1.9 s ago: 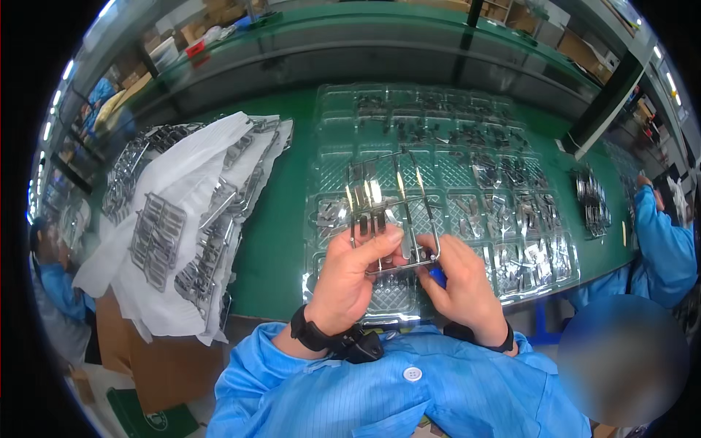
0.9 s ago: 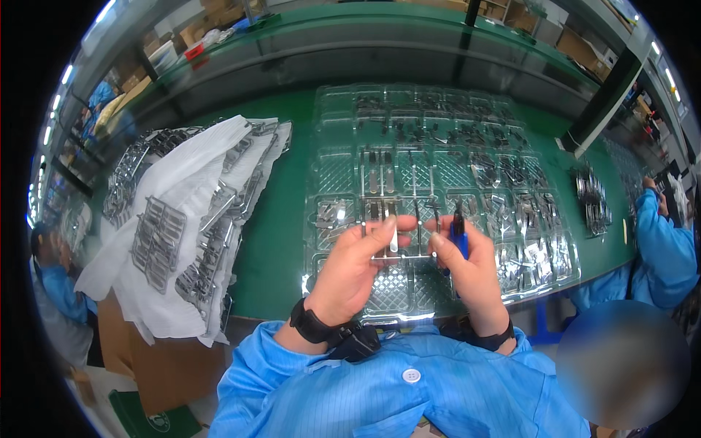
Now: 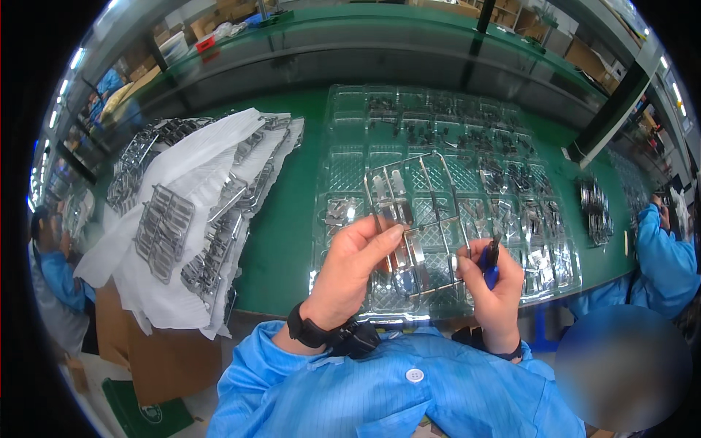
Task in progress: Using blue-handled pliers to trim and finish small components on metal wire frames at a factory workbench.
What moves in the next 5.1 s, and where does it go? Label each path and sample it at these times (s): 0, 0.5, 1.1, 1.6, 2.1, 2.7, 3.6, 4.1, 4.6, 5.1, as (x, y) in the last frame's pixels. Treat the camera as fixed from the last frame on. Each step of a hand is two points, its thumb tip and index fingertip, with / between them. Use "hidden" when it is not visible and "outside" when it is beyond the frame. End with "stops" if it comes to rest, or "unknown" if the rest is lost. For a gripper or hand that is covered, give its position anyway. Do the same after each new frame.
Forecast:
blue-handled pliers: (491, 264) (490, 271) (471, 267) (445, 268) (443, 268) (489, 244) (444, 282) (437, 296) (450, 296) (437, 304)
metal wire frame with small components: (419, 227) (419, 234) (438, 278) (444, 285) (444, 286) (422, 266) (446, 268) (437, 285) (415, 279) (405, 269)
left hand: (399, 231)/(407, 230) (375, 209)/(389, 207) (395, 223)/(403, 225) (405, 230)/(409, 234) (407, 233)/(408, 239) (388, 222)/(385, 225) (404, 244)/(407, 243) (396, 262)/(399, 260) (383, 262)/(381, 263) (377, 248)/(388, 252)
right hand: (464, 260)/(464, 254) (464, 268)/(464, 263) (450, 260)/(457, 243) (430, 266)/(433, 241) (433, 275)/(432, 250) (463, 246)/(455, 237) (431, 283)/(431, 249) (422, 299)/(421, 264) (447, 299)/(452, 283) (429, 308)/(431, 284)

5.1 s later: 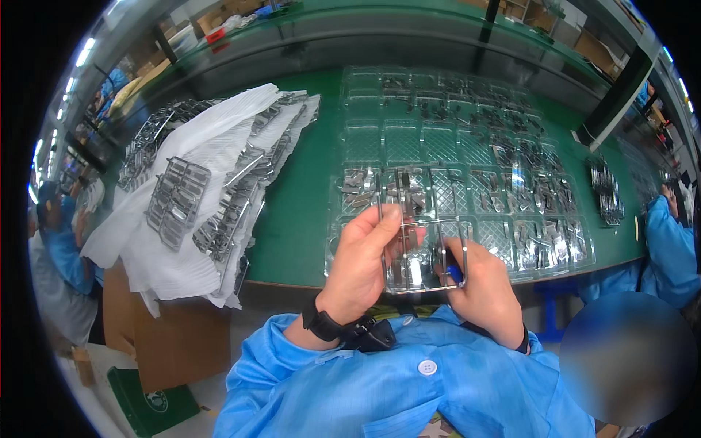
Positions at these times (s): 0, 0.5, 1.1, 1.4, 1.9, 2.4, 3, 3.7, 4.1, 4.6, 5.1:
blue-handled pliers: (453, 272) (450, 272) (454, 273) (453, 270) (489, 255) (499, 227) (450, 268) (451, 267) (452, 264) (533, 217) (520, 214)
metal wire frame with small components: (423, 230) (442, 221) (447, 220) (447, 222) (433, 215) (443, 192) (441, 191) (444, 194) (446, 203) (455, 198) (445, 246)
left hand: (394, 208)/(406, 214) (411, 206)/(416, 229) (419, 210)/(423, 232) (421, 211)/(425, 232) (391, 199)/(400, 216) (421, 224)/(423, 234) (414, 218)/(418, 231) (418, 220)/(420, 232) (418, 221)/(421, 234) (405, 209)/(409, 221) (415, 252)/(394, 255)
right hand: (445, 276)/(447, 250) (442, 276)/(444, 248) (442, 276)/(442, 247) (445, 271)/(448, 249) (480, 256)/(485, 245) (476, 221)/(476, 220) (431, 268)/(439, 239) (435, 267)/(441, 239) (444, 267)/(450, 246) (510, 220)/(519, 194) (486, 237)/(499, 200)

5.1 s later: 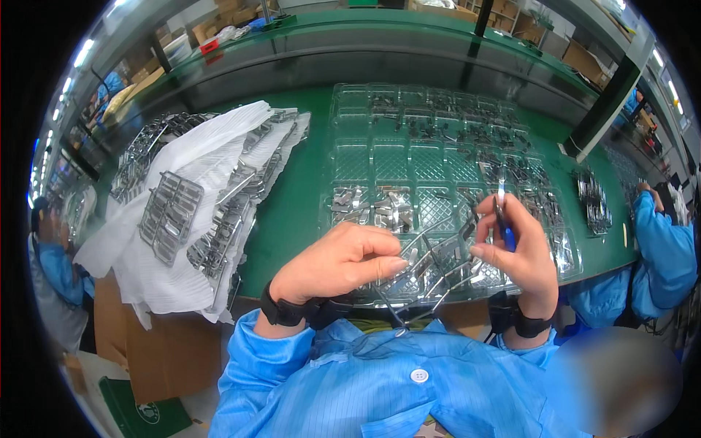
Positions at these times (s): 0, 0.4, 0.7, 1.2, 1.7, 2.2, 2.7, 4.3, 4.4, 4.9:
blue-handled pliers: (506, 230) (507, 243) (488, 277) (477, 251) (445, 267) (445, 270) (460, 258) (443, 275) stops
metal wire frame with small components: (433, 263) (437, 300) (414, 259) (423, 280) (428, 299) (422, 305) (419, 298) (437, 296) stops
left hand: (403, 269)/(383, 271) (404, 244)/(404, 253) (382, 216)/(389, 226) (394, 221)/(401, 228) (406, 232)/(408, 244) (409, 236)/(411, 249) (400, 231)/(398, 247) (407, 239)/(412, 248) stops
right hand: (473, 253)/(485, 217) (481, 263)/(485, 251) (463, 281)/(472, 265) (459, 251)/(463, 228) (429, 271)/(433, 232) (430, 271)/(432, 235) (449, 260)/(455, 238) (440, 277)/(437, 232) stops

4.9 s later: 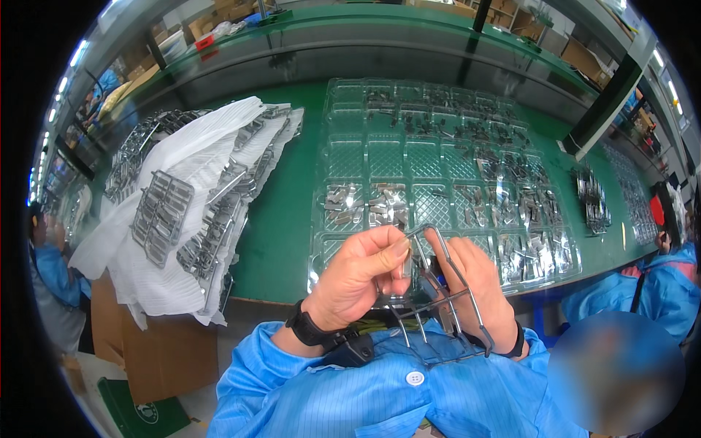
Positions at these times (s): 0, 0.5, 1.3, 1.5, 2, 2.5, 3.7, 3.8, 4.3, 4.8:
blue-handled pliers: (438, 276) (432, 280) (465, 264) (475, 254) (446, 278) (445, 279) (449, 268) (445, 271) (477, 255) (445, 274)
metal wire frame with small components: (434, 300) (437, 299) (411, 269) (409, 255) (409, 270) (410, 274) (382, 255) (384, 255) (409, 231) (404, 232)
left hand: (404, 242)/(405, 254) (404, 238)/(406, 250) (390, 222)/(392, 215) (406, 234)/(406, 225) (405, 238)/(409, 245) (411, 243)/(411, 250) (390, 231)/(390, 228) (391, 233)/(391, 230) (414, 247)/(414, 245) (404, 244)/(407, 245)
right hand: (433, 277)/(432, 227) (420, 289)/(417, 245) (441, 269)/(443, 260) (448, 261)/(447, 257) (436, 274)/(437, 246) (433, 281)/(435, 250) (431, 265)/(439, 253) (424, 271)/(433, 260) (450, 257)/(449, 249) (430, 269)/(436, 242)

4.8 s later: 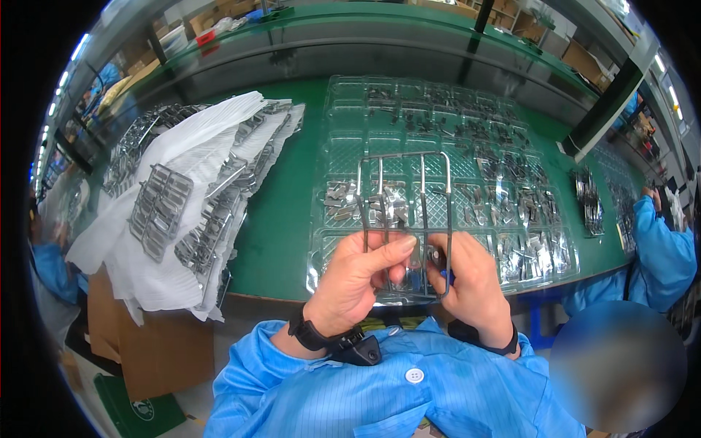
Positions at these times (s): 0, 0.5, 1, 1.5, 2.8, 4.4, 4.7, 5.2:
blue-handled pliers: (445, 272) (443, 272) (464, 261) (457, 252) (463, 269) hidden hidden hidden
metal wire frame with small components: (405, 229) (407, 230) (384, 228) (403, 206) (377, 224) hidden hidden hidden
metal wire frame with small components: (160, 211) (160, 211) (160, 211) (160, 211) (160, 211) (159, 199) (159, 205) (85, 218)
left hand: (405, 241)/(407, 242) (410, 243)/(412, 246) (391, 239)/(384, 230) (410, 249)/(412, 245) (385, 240)/(379, 230) (163, 219)/(142, 201) (175, 236)/(163, 206) (80, 236)/(73, 210)
right hand: (430, 267)/(436, 240) (429, 269)/(433, 245) (454, 260)/(466, 254) (436, 252)/(436, 250) (459, 268)/(469, 262) (471, 312)/(467, 315) (482, 314)/(480, 315) (506, 309)/(505, 310)

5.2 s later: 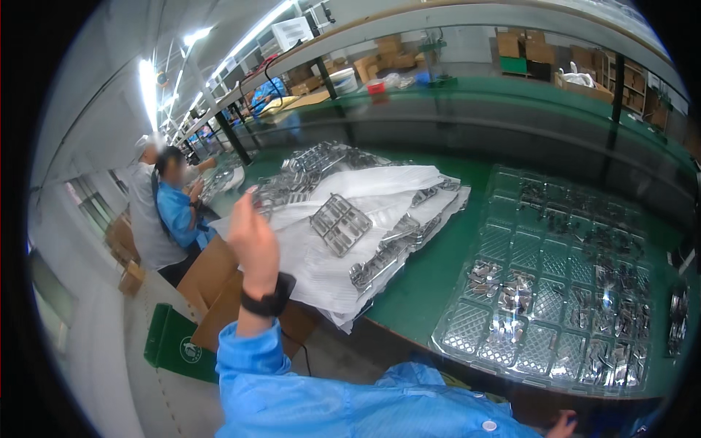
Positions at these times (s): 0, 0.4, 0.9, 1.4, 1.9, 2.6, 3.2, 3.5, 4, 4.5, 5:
blue-handled pliers: hidden (596, 350) (568, 346) (538, 339) (534, 346) (533, 347) (563, 343) (569, 332) (527, 347) stops
metal wire frame with small components: (263, 205) (553, 335) (522, 347) (525, 348) (526, 357) (528, 355) (512, 348) (526, 340) (527, 337) (528, 340) (527, 343)
left hand: (256, 215)/(256, 194) (513, 358)/(534, 351) (507, 306)/(513, 295) (511, 297)/(512, 306) (517, 306)/(515, 315) (517, 307)/(515, 316) (508, 304)/(508, 297) (513, 302)/(515, 302) (511, 307)/(506, 318) stops
right hand: (572, 413)/(571, 413) (600, 354)/(593, 328) (541, 349)/(548, 340) (530, 347)/(540, 324) (521, 352)/(533, 325) (521, 354)/(532, 327) (550, 342)/(561, 328) (545, 335)/(550, 322) (518, 356)/(527, 331) (516, 362)/(524, 332) (524, 360)/(534, 327)

